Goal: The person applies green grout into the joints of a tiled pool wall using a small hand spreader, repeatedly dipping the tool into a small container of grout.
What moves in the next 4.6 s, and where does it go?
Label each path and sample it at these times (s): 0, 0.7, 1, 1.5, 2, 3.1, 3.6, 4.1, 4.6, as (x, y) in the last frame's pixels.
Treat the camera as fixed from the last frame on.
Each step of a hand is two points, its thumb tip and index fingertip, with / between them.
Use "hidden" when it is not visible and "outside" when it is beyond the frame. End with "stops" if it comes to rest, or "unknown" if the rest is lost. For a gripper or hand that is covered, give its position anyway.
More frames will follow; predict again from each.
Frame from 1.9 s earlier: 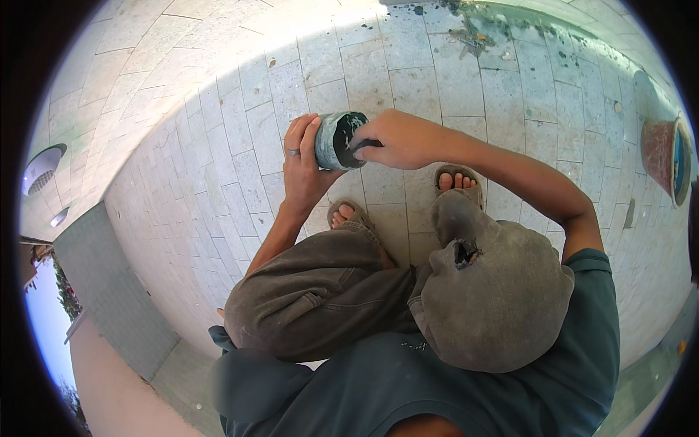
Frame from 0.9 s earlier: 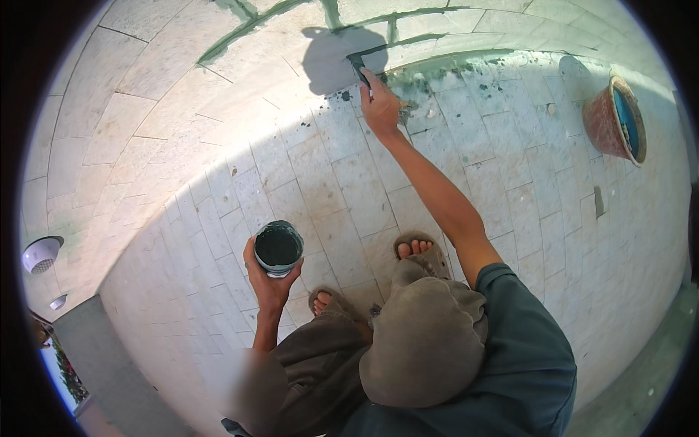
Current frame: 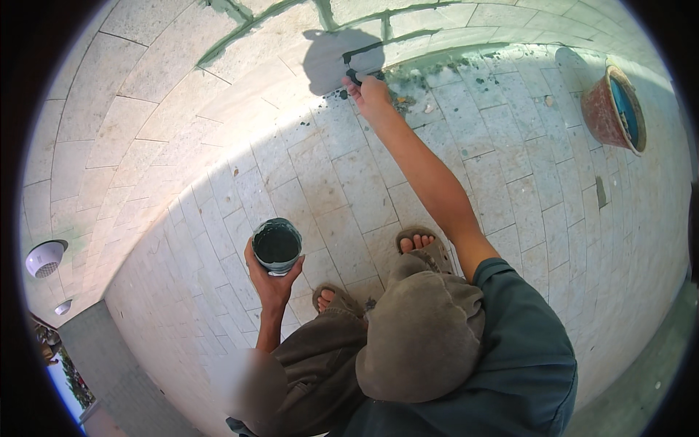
small dark grout spreader: (354, 78) (363, 74) (357, 74) (355, 75) (355, 58) (353, 57) (360, 77) stops
right hand: (357, 74)/(351, 74) (361, 82)/(363, 67) (362, 91)/(359, 76) (366, 79)/(360, 70) (364, 61)/(363, 50) (364, 64)/(361, 52) (370, 87)/(366, 75) (366, 81)/(365, 74) (351, 81)/(355, 73)

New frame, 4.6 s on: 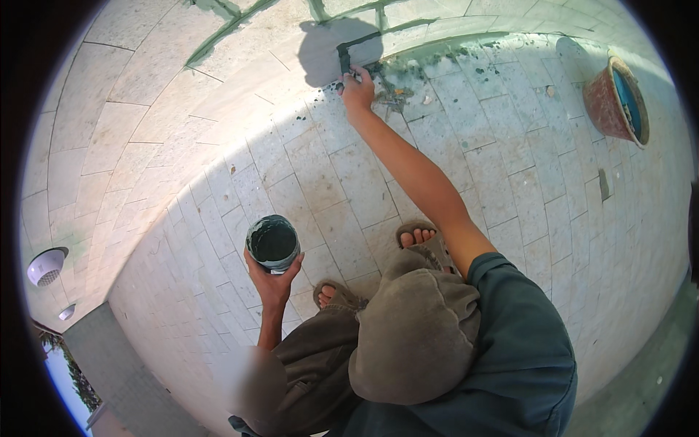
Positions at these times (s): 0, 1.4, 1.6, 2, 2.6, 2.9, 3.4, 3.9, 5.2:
small container of green grout: (273, 244) (271, 244) (272, 243) (267, 246) (269, 243) (268, 246) (270, 250) (288, 224) (290, 185)
small dark grout spreader: (349, 70) (354, 74) (352, 66) (361, 75) (355, 71) (356, 87) (342, 85) (354, 88) (295, 189)
left hand: (301, 255)/(262, 235) (299, 256)/(261, 236) (299, 256)/(260, 235) (295, 257)/(257, 237) (297, 252)/(259, 235) (295, 256)/(257, 238) (301, 257)/(263, 240) (313, 239)/(267, 214) (308, 209)/(258, 164)
right hand: (345, 75)/(350, 66) (357, 84)/(357, 74) (356, 68)/(356, 61) (363, 80)/(362, 75) (356, 72)/(352, 69) (357, 90)/(353, 88) (346, 90)/(343, 88) (356, 86)/(353, 82) (327, 191)/(310, 180)

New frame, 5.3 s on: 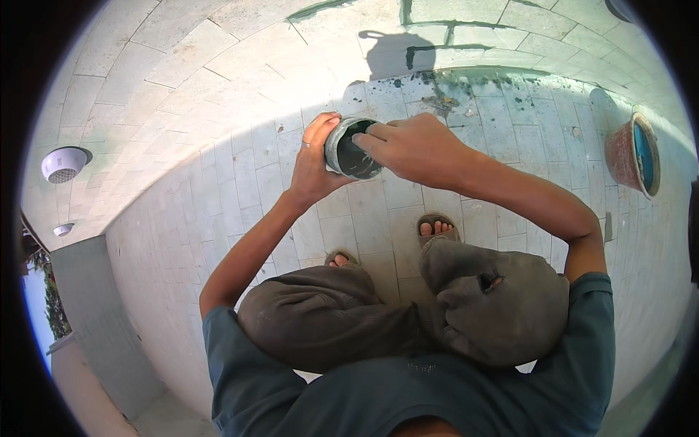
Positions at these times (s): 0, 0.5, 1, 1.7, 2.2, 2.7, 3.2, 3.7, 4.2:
small container of green grout: (354, 149) (363, 150) (359, 150) (299, 178) (267, 190) (270, 188) (266, 191) stops
small dark grout spreader: (362, 135) (374, 146) (379, 149) (442, 98) (472, 83) (460, 74) (472, 76) (459, 83) (451, 83)
left hand: (362, 172)/(338, 119) (368, 168)/(349, 123) (364, 170)/(344, 126) (318, 197)/(282, 165) (294, 201)/(252, 180) (295, 198)/(253, 177) (288, 200)/(252, 179) stops
right hand: (384, 155)/(380, 148) (386, 159)/(379, 151) (379, 162)/(372, 159) (448, 106)/(443, 99) (474, 81)/(476, 81) (455, 71)/(461, 71) (470, 73)/(475, 72) (456, 79)/(460, 76) (448, 82)/(453, 79)

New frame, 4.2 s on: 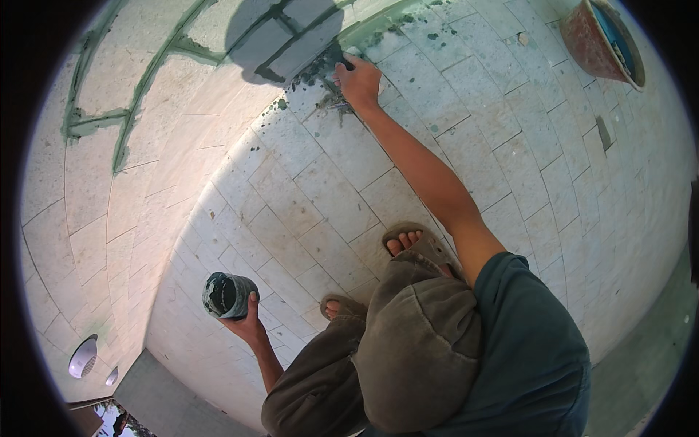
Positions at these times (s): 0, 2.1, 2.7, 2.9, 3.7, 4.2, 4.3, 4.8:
small dark grout spreader: (344, 61) (364, 43) (361, 43) (361, 44) (353, 53) stops
right hand: (338, 63)/(344, 54) (355, 45)/(359, 39) (365, 37)/(356, 42) (372, 33)/(364, 34) (345, 51)/(351, 46) (342, 55)/(349, 48) (340, 53)/(349, 45) (343, 57)/(347, 54)

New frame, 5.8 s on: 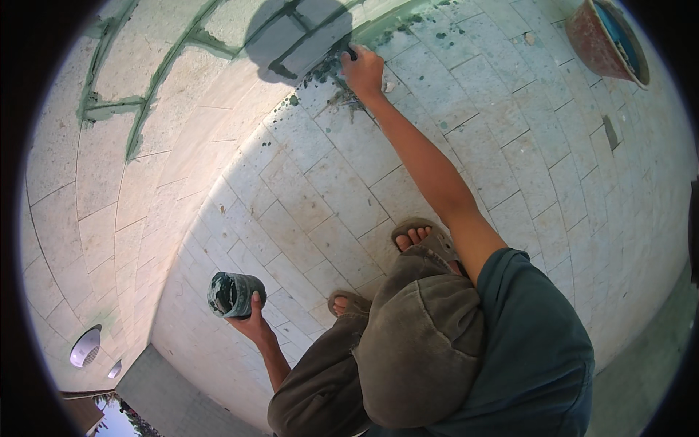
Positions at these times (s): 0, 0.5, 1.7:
small container of green grout: (236, 295) (238, 296) (305, 253)
small dark grout spreader: (348, 51) (330, 69) (308, 243)
left hand: (253, 294)/(223, 291) (255, 294)/(223, 293) (324, 268)/(280, 245)
right hand: (343, 53)/(350, 43) (326, 73)/(328, 66) (315, 250)/(307, 242)

